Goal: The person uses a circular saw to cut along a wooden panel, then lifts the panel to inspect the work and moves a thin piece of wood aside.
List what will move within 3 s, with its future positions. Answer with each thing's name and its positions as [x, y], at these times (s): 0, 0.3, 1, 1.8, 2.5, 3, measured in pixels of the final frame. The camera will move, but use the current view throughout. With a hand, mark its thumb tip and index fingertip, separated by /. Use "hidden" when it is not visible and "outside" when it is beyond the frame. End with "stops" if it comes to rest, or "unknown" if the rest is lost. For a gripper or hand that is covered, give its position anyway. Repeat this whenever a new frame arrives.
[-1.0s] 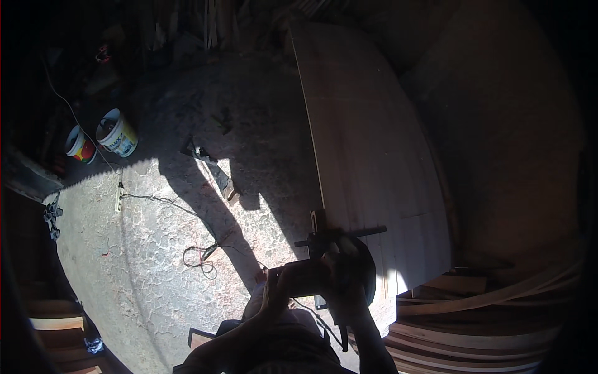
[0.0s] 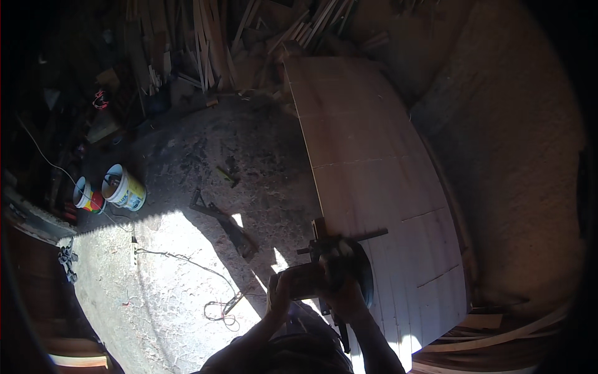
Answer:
dark circular saw with edge guide: [327, 269] [322, 241] [307, 171] [294, 121] [286, 88] [283, 72]
left hand: [283, 272]/[294, 273] [283, 240]/[296, 241] [272, 168]/[284, 171] [263, 126]/[270, 131] [258, 91]/[264, 96] [257, 78]/[263, 83]
right hand: [314, 289]/[328, 269] [311, 258]/[324, 241] [297, 189]/[310, 184] [285, 124]/[294, 124] [277, 90]/[285, 94] [274, 71]/[282, 72]

